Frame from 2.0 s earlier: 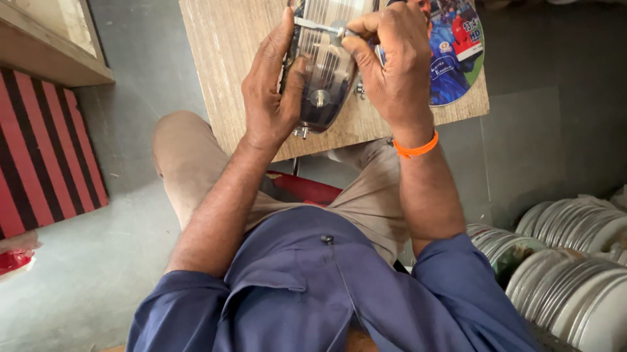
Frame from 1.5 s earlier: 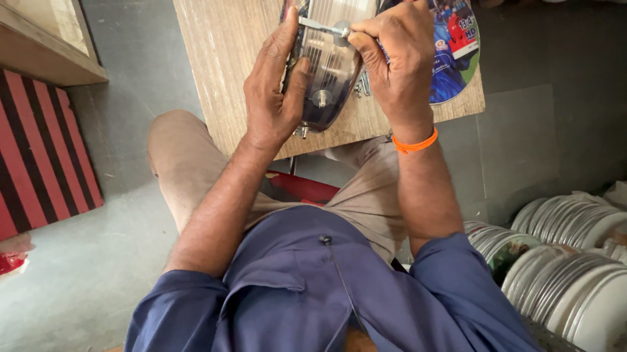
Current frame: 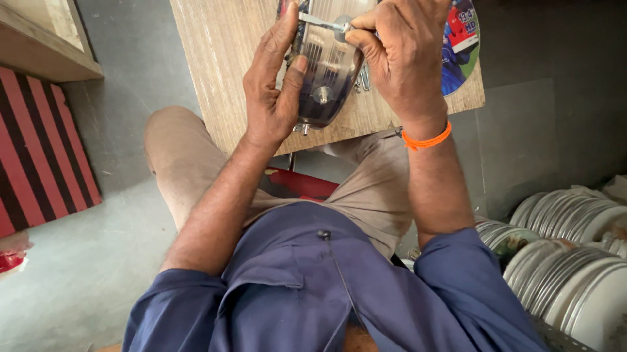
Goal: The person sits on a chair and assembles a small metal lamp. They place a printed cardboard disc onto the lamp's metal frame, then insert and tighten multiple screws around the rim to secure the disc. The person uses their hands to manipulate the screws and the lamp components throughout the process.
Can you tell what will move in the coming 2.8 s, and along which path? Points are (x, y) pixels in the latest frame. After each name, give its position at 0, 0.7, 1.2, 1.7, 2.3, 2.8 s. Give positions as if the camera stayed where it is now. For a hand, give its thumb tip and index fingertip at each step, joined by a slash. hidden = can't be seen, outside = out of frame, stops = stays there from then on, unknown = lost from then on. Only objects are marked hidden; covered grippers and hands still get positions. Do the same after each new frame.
metal hook bolt: (322, 22) (323, 15) (344, 34) (337, 27) (330, 12) (326, 6)
left hand: (300, 60)/(288, 19) (299, 36)/(292, 4) (323, 53)/(317, 22) (309, 43)/(296, 2) (305, 34)/outside (301, 32)/outside

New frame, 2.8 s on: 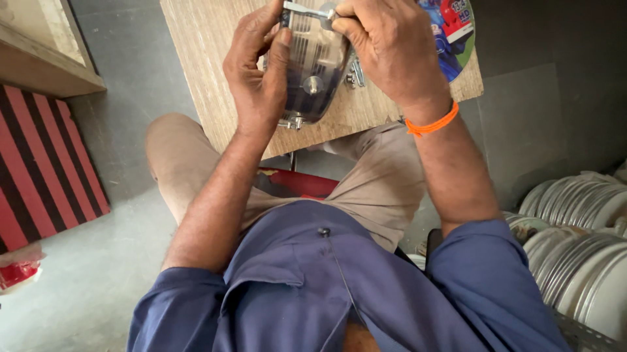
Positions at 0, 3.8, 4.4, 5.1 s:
shiny round metal frame: (312, 55) (334, 56) (327, 68) (326, 72)
metal hook bolt: hidden hidden (347, 25) (324, 25)
left hand: (286, 37)/(278, 2) (287, 38)/(284, 4) (294, 35)/(301, 16) (309, 48)/(307, 34)

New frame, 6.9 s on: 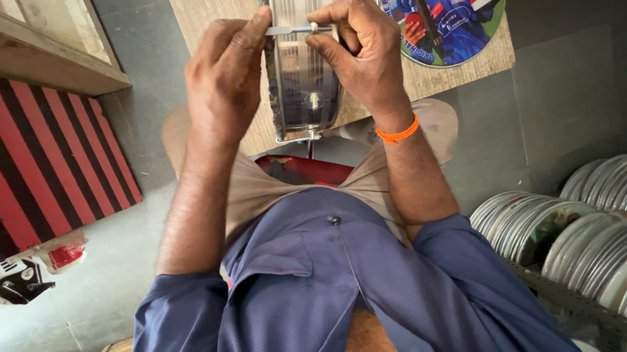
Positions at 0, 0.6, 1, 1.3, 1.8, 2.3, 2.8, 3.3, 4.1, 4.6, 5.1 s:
shiny round metal frame: (304, 64) (305, 56) (317, 56) (320, 56) (318, 57) (308, 60) (310, 60) (312, 60) stops
metal hook bolt: (297, 30) (298, 19) (307, 23) (312, 21) (309, 20) (302, 21) (303, 21) (305, 21) (311, 26) stops
small metal nut: hidden hidden hidden hidden (370, 25) (345, 21) (345, 24) (348, 25) (354, 33) stops
left hand: (257, 37)/(262, 10) (282, 61)/(258, 15) (279, 64)/(265, 18) (283, 63)/(271, 20) (281, 64)/(266, 15) (274, 64)/(258, 17) (276, 64)/(262, 19) (278, 63)/(265, 17) (280, 63)/(270, 16) (281, 63)/(269, 15) (282, 67)/(272, 19)
right hand: (308, 37)/(319, 19) (311, 25)/(323, 9) (431, 19)/(431, 15) (442, 31)/(428, 38) (365, 30)/(374, 20) (339, 26)/(349, 16) (338, 28)/(348, 19) (342, 31)/(348, 15) (349, 41)/(362, 29) (345, 39)/(352, 17) (349, 31)/(359, 18)

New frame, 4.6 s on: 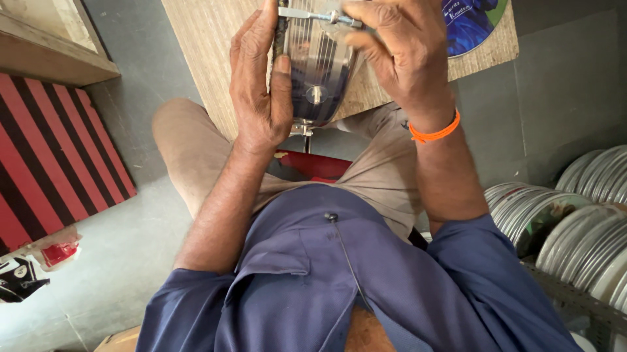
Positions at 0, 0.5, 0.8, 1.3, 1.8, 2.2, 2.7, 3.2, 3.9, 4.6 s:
small metal nut: (357, 23) (357, 24) (355, 25) (350, 24) (346, 27) (343, 26) (340, 22) (335, 25) (335, 24) (347, 29)
left hand: (281, 58)/(268, 6) (283, 62)/(272, 11) (280, 61)/(268, 12) (276, 62)/(264, 12) (273, 63)/(261, 13) (273, 62)/(261, 12) (272, 61)/(259, 14) (270, 62)/(257, 17) (272, 63)/(260, 17) (281, 65)/(268, 19)
right hand: (349, 32)/(357, 8) (354, 24)/(363, 10) (402, 26)/(367, 18) (341, 31)/(358, 11) (398, 30)/(358, 12) (389, 26)/(349, 12) (386, 29)/(352, 15) (383, 29)/(346, 13) (333, 29)/(345, 9) (332, 32)/(348, 18)

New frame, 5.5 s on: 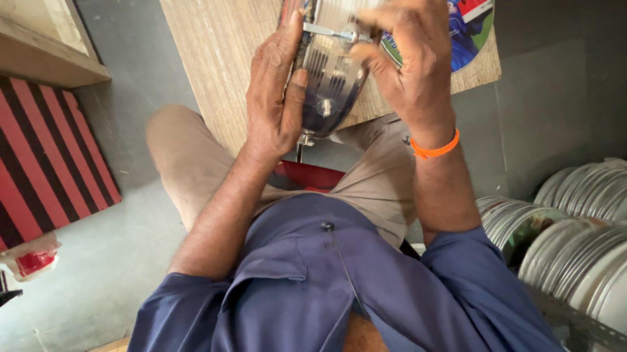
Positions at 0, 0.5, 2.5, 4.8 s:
shiny round metal frame: (330, 64) (330, 63) (317, 52) (315, 45)
left hand: (298, 71)/(292, 22) (297, 70)/(290, 25) outside/(289, 10) (289, 8)/(268, 37)

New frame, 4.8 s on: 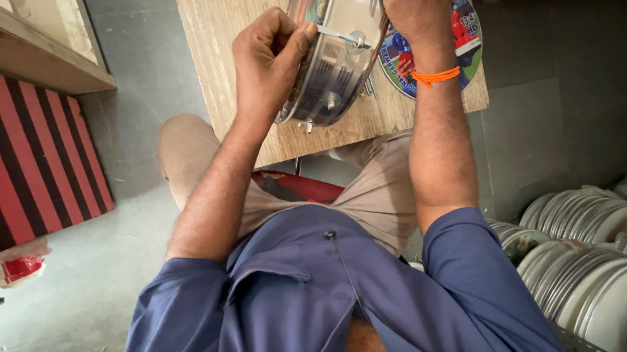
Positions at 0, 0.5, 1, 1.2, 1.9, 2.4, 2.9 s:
metal hook bolt: (339, 35) (337, 28) (327, 25) (326, 19) (321, 16) stops
left hand: (309, 22)/(288, 47) (313, 35)/(305, 6) (303, 33)/(295, 0) (301, 33)/(291, 3) stops

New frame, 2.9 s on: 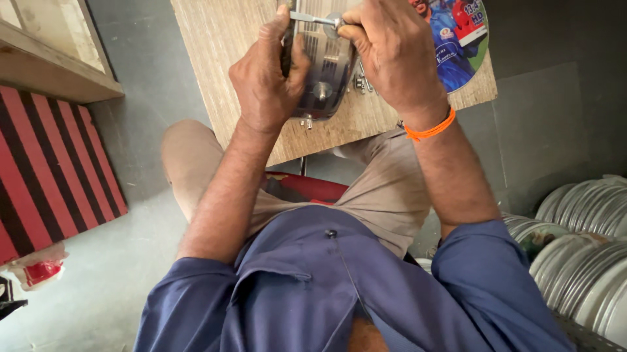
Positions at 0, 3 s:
shiny round metal frame: (321, 54) (340, 83)
left hand: (296, 37)/(282, 7) (319, 60)/(302, 23)

